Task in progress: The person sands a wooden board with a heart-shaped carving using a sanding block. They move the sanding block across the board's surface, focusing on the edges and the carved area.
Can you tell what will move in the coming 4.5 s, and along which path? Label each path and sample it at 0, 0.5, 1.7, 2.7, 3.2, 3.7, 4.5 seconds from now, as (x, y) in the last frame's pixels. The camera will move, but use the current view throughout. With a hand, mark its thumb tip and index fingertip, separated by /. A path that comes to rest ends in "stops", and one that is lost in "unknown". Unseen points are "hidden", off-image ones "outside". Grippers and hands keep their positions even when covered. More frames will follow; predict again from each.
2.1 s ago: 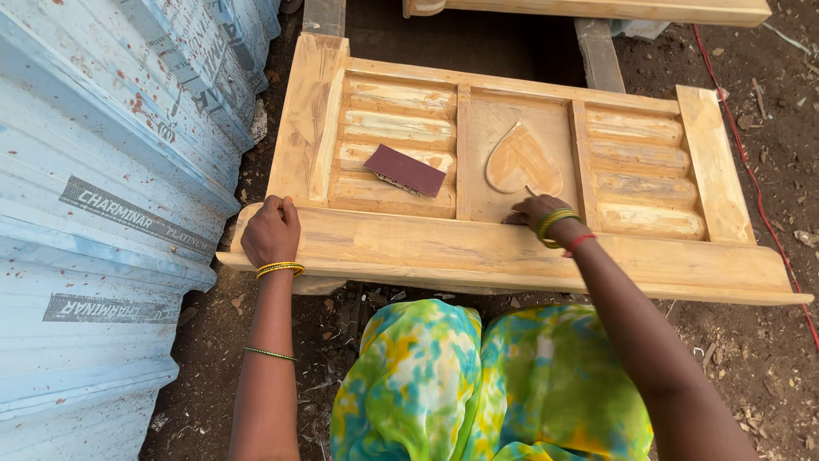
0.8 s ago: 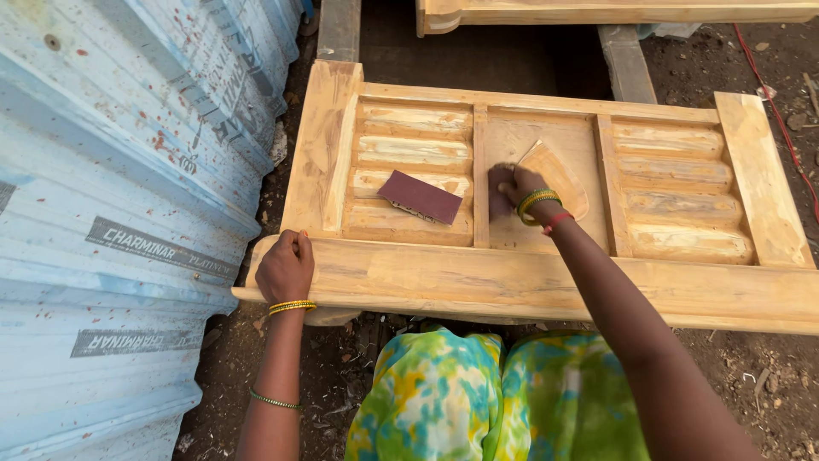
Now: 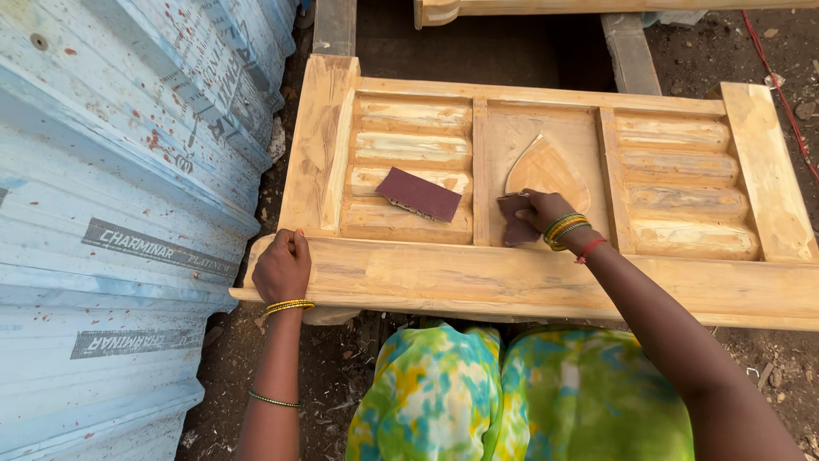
small folded maroon sandpaper piece: (517, 219) (526, 221) (504, 240) (503, 242) (573, 234) (610, 245) (620, 213)
right hand: (520, 213)/(521, 197) (530, 226)/(530, 222) (519, 237)/(520, 233) (519, 241)/(513, 236) (573, 233)/(583, 230) (631, 246)/(602, 249) (625, 216)/(607, 220)

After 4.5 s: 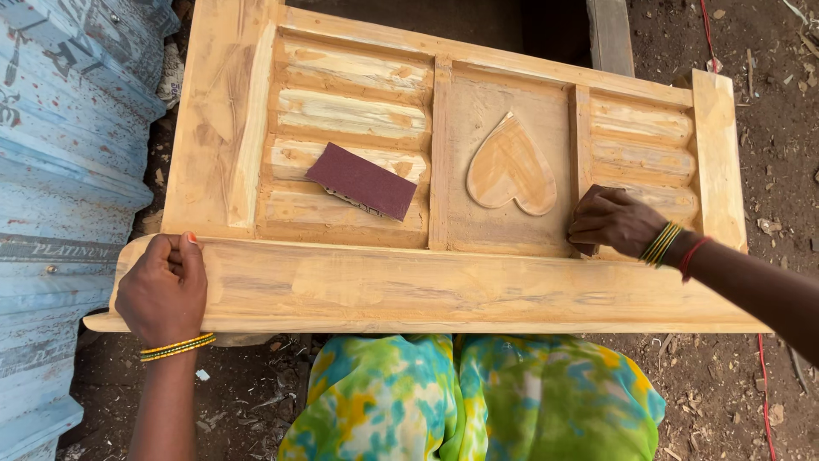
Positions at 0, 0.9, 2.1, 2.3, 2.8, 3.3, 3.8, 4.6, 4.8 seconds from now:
small folded maroon sandpaper piece: (585, 230) (585, 94) (579, 238) (567, 257) (514, 210) (459, 173) (466, 142) (491, 60) (451, 76)
right hand: (589, 235)/(570, 237) (586, 116)/(570, 118) (582, 259)/(564, 253) (582, 259)/(564, 253) (514, 211)/(514, 201) (464, 174)/(467, 171) (471, 128)/(475, 127) (497, 71)/(495, 64) (458, 80)/(451, 73)

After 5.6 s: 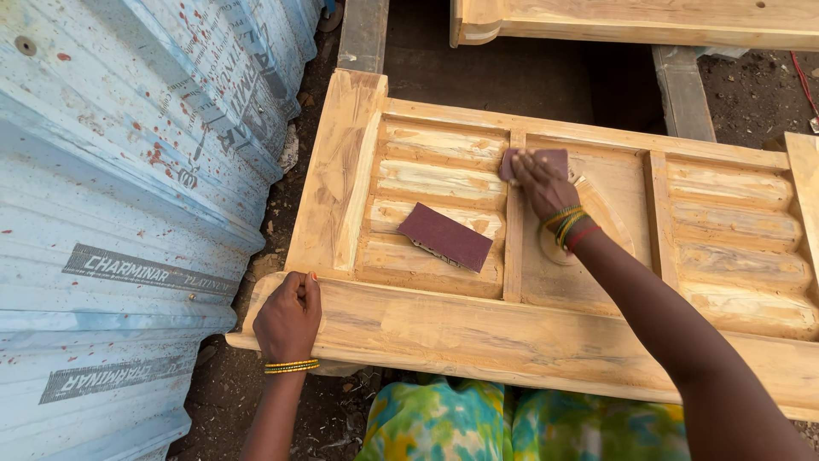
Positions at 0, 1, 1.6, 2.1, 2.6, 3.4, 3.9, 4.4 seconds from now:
small folded maroon sandpaper piece: (535, 164) (541, 138) (531, 154) (531, 175) (530, 138) (531, 279) (723, 309) (695, 323)
wooden board with heart carving: (569, 236) (569, 236) (569, 236) (569, 236) (569, 236) (569, 236) (549, 240) (545, 254)
left hand: (311, 276)/(305, 293) (312, 278)/(306, 298) (306, 276)/(302, 295) (305, 276)/(301, 295) (305, 276)/(302, 294) (305, 274)/(303, 286) (350, 325)/(299, 328) (341, 344)/(298, 332)
right hand: (530, 178)/(515, 155) (520, 149)/(518, 131) (511, 163)/(510, 146) (510, 175)/(508, 159) (517, 143)/(514, 128) (539, 290)/(505, 273) (730, 311)/(725, 301) (709, 332)/(702, 322)

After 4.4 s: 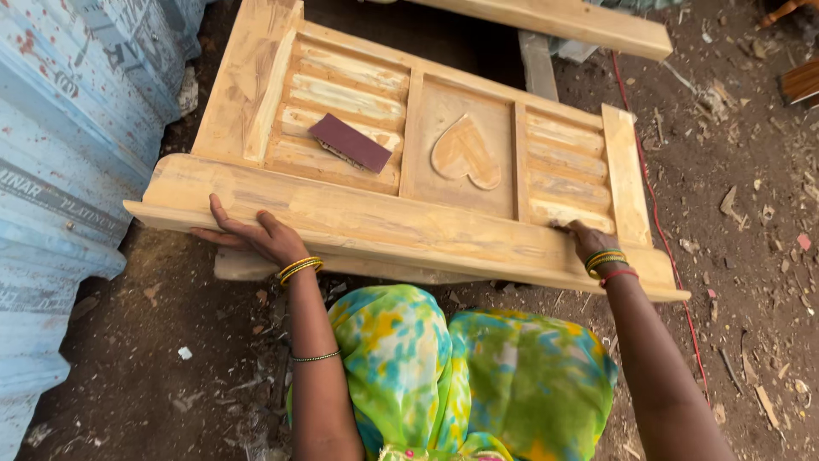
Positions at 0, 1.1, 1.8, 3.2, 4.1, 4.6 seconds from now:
small folded maroon sandpaper piece: (563, 228) (563, 235) (667, 202) (602, 238) (585, 214) (556, 218)
wooden board with heart carving: (453, 163) (470, 162) (480, 148) stops
left hand: (259, 214)/(212, 195) (255, 191)/(217, 172) (566, 174)/(562, 153) (559, 147)/(552, 136) (566, 146)/(556, 136) (567, 147)/(560, 140)
right hand: (572, 233)/(568, 227) (577, 248)/(571, 240) (676, 209)/(672, 200) (608, 242)/(596, 232) (582, 217)/(591, 213) (562, 217)/(559, 212)

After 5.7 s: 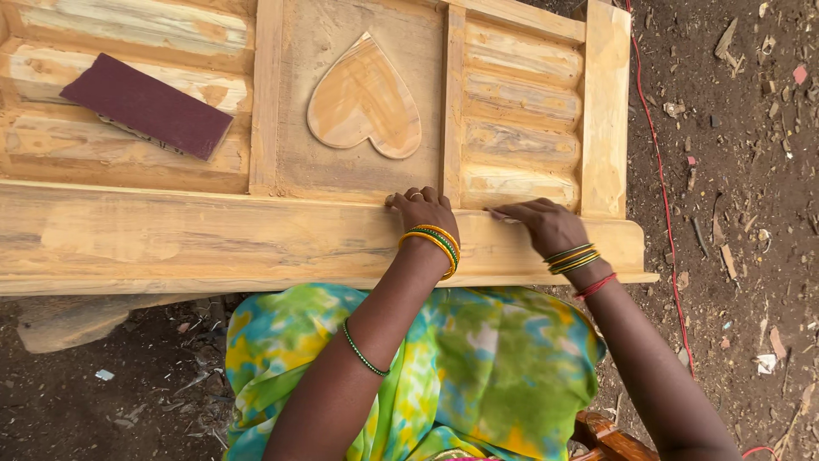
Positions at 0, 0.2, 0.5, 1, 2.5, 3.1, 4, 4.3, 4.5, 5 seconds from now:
small folded maroon sandpaper piece: (504, 214) (527, 218) (501, 223) (527, 225) (523, 173) (500, 196) (509, 205) (507, 193) (530, 184) (513, 177)
left hand: (443, 233)/(427, 200) (443, 240)/(427, 202) (445, 245)/(430, 209) (454, 232)/(441, 215) (456, 237)/(443, 219) (459, 243)/(453, 204) (471, 232)/(459, 216) (464, 235)/(454, 208) (461, 235)/(454, 214) (462, 233)/(456, 215)
right hand: (532, 220)/(506, 208) (548, 218)/(522, 209) (524, 226)/(495, 216) (549, 224)/(517, 218) (535, 184)/(518, 163) (514, 217)/(487, 194) (515, 215)/(485, 187) (512, 208)/(489, 182) (534, 194)/(519, 177) (530, 186)/(509, 169)

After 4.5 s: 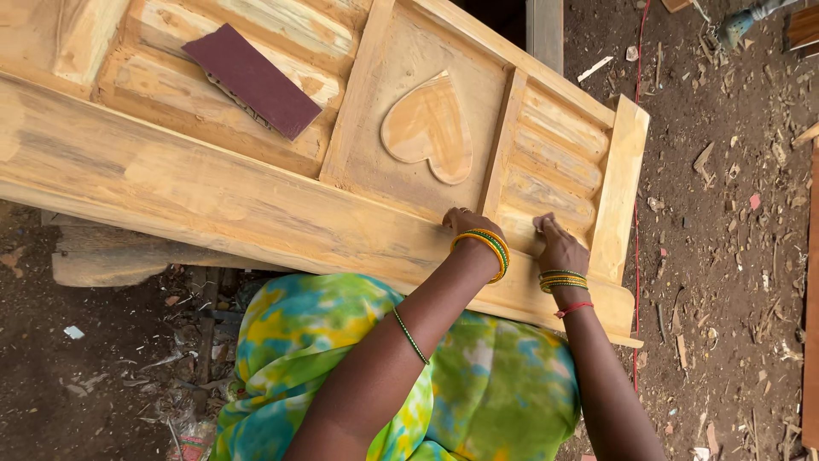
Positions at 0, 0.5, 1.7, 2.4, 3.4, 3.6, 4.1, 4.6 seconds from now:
small folded maroon sandpaper piece: (544, 223) (529, 214) (526, 219) (516, 218) (508, 215) (523, 216) (536, 224) (539, 224)
left hand: (481, 255)/(475, 235) (480, 253)/(475, 237) (473, 259)/(471, 241) (476, 259)/(470, 245) (478, 265)/(459, 243) stops
right hand: (546, 232)/(535, 215) (543, 224)/(526, 207) (540, 230)/(524, 213) (534, 234)/(523, 220) (528, 231)/(517, 218) (536, 231)/(529, 218) (555, 239)/(546, 228) (554, 237)/(547, 224)

